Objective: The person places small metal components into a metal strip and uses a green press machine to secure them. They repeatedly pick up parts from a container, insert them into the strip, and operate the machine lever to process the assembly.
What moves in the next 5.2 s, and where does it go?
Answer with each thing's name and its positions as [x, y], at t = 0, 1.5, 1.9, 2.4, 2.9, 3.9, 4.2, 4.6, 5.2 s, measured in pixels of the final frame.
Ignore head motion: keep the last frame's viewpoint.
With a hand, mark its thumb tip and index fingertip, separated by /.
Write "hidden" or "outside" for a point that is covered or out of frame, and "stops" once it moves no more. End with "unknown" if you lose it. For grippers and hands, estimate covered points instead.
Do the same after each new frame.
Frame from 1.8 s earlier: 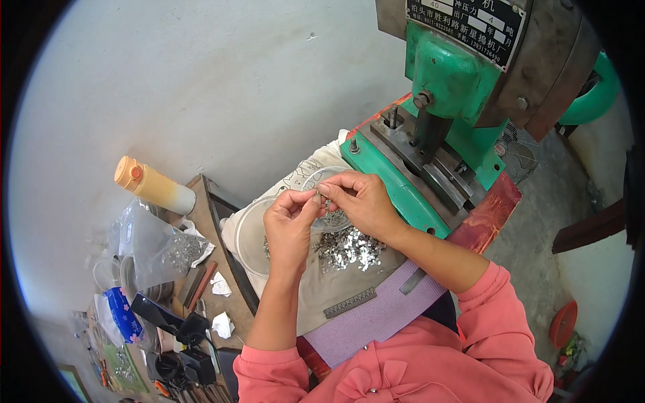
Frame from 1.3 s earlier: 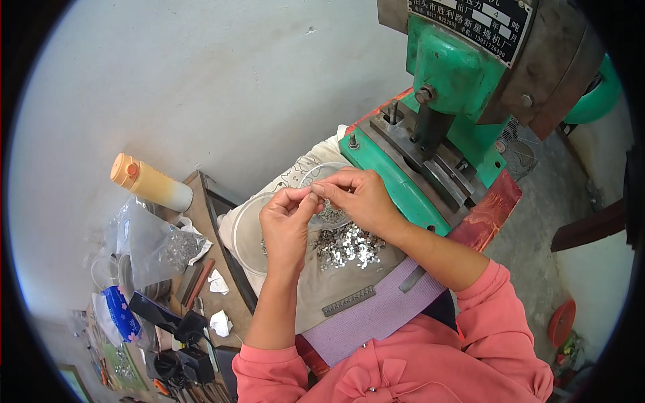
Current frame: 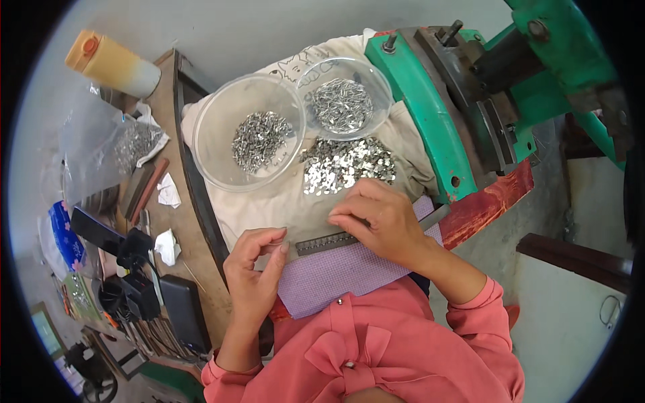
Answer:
bunch of small metal pins: [276, 245] [307, 257] stops
left hand: [284, 246]/[281, 228] [309, 266]/[301, 250] stops
right hand: [336, 217]/[341, 211] [314, 246]/[315, 238] [318, 248]/[315, 239] [318, 245]/[319, 237] [324, 243]/[326, 233] [335, 243]/[336, 233] [339, 242]/[340, 232] [335, 240]/[339, 229] [345, 240]/[345, 230]

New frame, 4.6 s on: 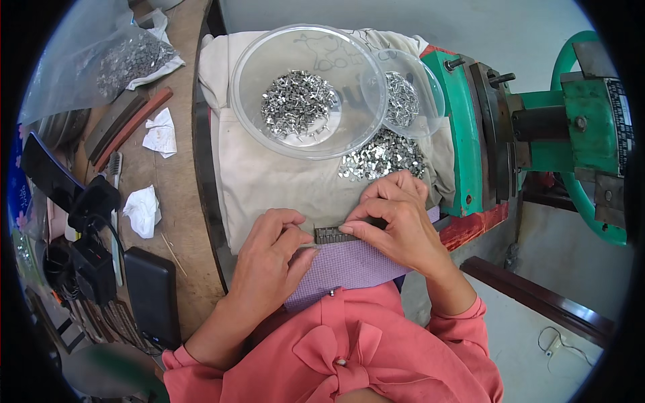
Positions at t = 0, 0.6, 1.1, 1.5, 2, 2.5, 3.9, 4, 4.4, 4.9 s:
bunch of small metal pins: [309, 246] [311, 246] [311, 246] [312, 246] [304, 239] [300, 231] [286, 242] [285, 243] [296, 239] [307, 231]
left hand: [309, 255]/[305, 241] [308, 256]/[306, 242] [309, 256]/[307, 242] [310, 256]/[307, 240] [301, 247]/[304, 234] [299, 238]/[302, 223] [297, 241]/[296, 232] [296, 242]/[296, 233] [299, 242]/[298, 234] [301, 238]/[307, 221]
right hand: [348, 232]/[354, 221] [358, 233]/[360, 223] [365, 230]/[366, 223] [358, 231]/[360, 222] [334, 235]/[336, 221] [325, 233]/[329, 222] [371, 226]/[374, 220] [368, 228]/[372, 221] [345, 233]/[349, 220] [322, 234]/[326, 224]

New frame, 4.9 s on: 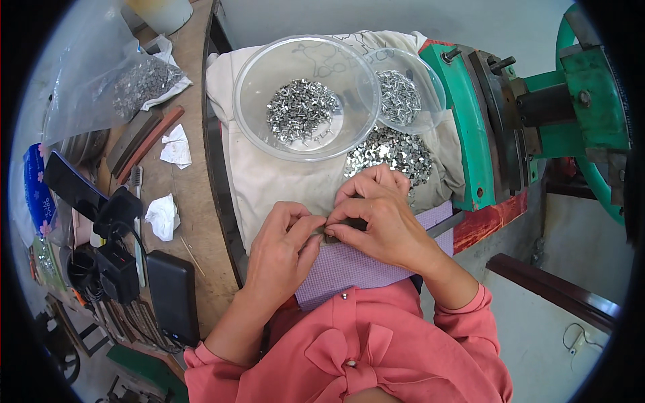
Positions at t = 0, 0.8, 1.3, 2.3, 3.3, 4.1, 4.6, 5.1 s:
flat dark metal cover strip: [444, 226] [444, 226] [444, 226] [444, 226] hidden [436, 233] [437, 239] [354, 235]
bunch of small metal pins: [319, 232] hidden hidden [350, 261] [297, 245] hidden hidden hidden
left hand: [315, 239]/[319, 222] [309, 239]/[312, 229] [309, 242]/[311, 231] [346, 266]/[341, 259] [302, 245]/[298, 229] [300, 239]/[298, 219] [298, 240]/[295, 233] [311, 235]/[301, 240]
right hand: [334, 234]/[337, 224] [394, 225]/[397, 219] [384, 228]/[387, 219] [379, 264]/[377, 245] [398, 226]/[402, 221] [436, 244]/[440, 226] [437, 249]/[443, 232] [375, 244]/[373, 225]

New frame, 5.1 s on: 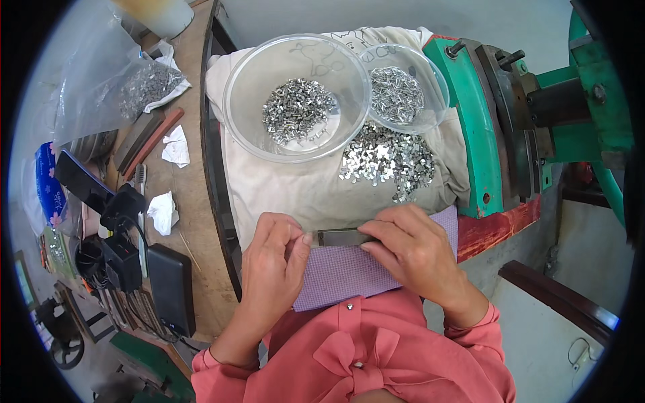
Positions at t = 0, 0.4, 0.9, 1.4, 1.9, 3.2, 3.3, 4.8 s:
perforated metal jig strip: [348, 235] [341, 232] [354, 233] [353, 253] [427, 252] [522, 162] [523, 162] [510, 165]
flat dark metal cover strip: [351, 238] [341, 240] [355, 239] [359, 245] [452, 247] [533, 162] [534, 162] [522, 165]
sliding steel die holder: [524, 164] [524, 164] [524, 164] [524, 164] [524, 164] [516, 157] [511, 156] [505, 163]
left hand: [306, 236]/[296, 240] [314, 241]/[304, 243] [316, 248]/[306, 247] [312, 265]/[319, 245] [376, 258]/[398, 235] [498, 196]/[526, 175] [499, 196]/[526, 176] [484, 198]/[499, 127]
right hand: [372, 248]/[369, 229] [363, 250]/[359, 230] [387, 245]/[394, 221] [384, 259]/[389, 242] [444, 258]/[459, 245] [532, 181]/[536, 166] [529, 178]/[534, 162] [556, 173]/[550, 157]

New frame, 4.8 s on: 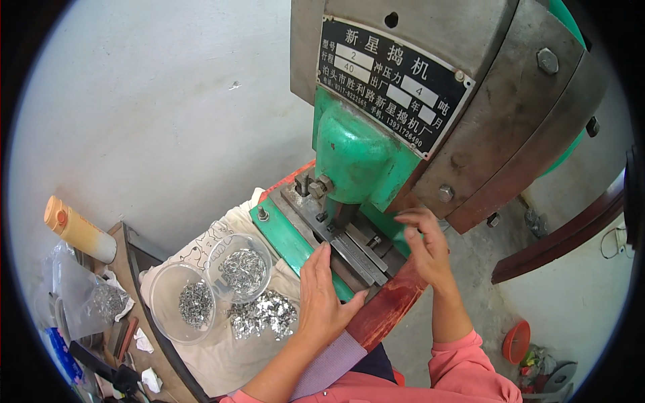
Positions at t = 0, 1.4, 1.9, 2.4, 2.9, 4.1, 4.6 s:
perforated metal jig strip: [364, 256] [358, 258] [352, 244] [351, 240] [350, 235] stops
flat dark metal cover strip: [367, 253] [361, 254] [355, 241] [354, 237] [353, 232] [350, 226] [348, 229]
green press handwheel: [571, 141] [580, 63] [579, 64] [575, 63] [582, 40] hidden hidden
sliding steel die holder: [361, 256] [362, 258] [352, 242] [352, 239] stops
left hand: [360, 293]/[326, 243] [368, 287]/[330, 241] [357, 265]/[320, 222] unknown
right hand: [411, 227]/[402, 215] [559, 151]/[554, 137] [577, 49]/[569, 44] [556, 8]/[553, 11] [559, 10]/[556, 12] [560, 22]/[558, 21] [570, 125]/[569, 117]

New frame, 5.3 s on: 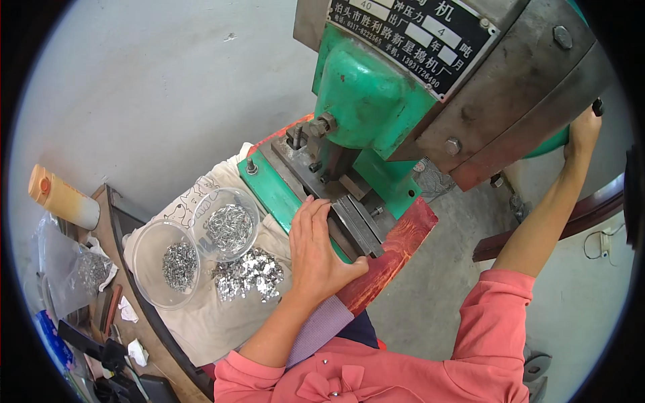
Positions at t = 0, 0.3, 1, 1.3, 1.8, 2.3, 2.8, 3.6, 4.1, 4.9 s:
perforated metal jig strip: [363, 225] [358, 225] [361, 223] [364, 221] [365, 226] [393, 268] [307, 308] [263, 319] [267, 321] [203, 313]
flat dark metal cover strip: [366, 222] [361, 222] [364, 220] [367, 218] [368, 223] [396, 266] [308, 313] [265, 327] [304, 314] [294, 317]
green press handwheel: [552, 141] [567, 130] [560, 134] stops
left hand: [355, 256]/[329, 204] [352, 257]/[326, 205] [357, 263]/[327, 197] [365, 259]/[333, 195] [349, 225]/[337, 199] [339, 271]/[342, 260] [281, 322]/[277, 304] [243, 335]/[246, 325] [228, 330]/[248, 327] [178, 337]/[191, 328]
right hand: [584, 78]/[578, 84] [569, 105]/[561, 108] [383, 194]/[383, 213] [373, 199]/[378, 216] [376, 257]/[394, 254] [396, 289]/[413, 291] [330, 315]/[337, 302] [285, 327]/[276, 316] [305, 326]/[293, 308] [277, 342]/[255, 328]

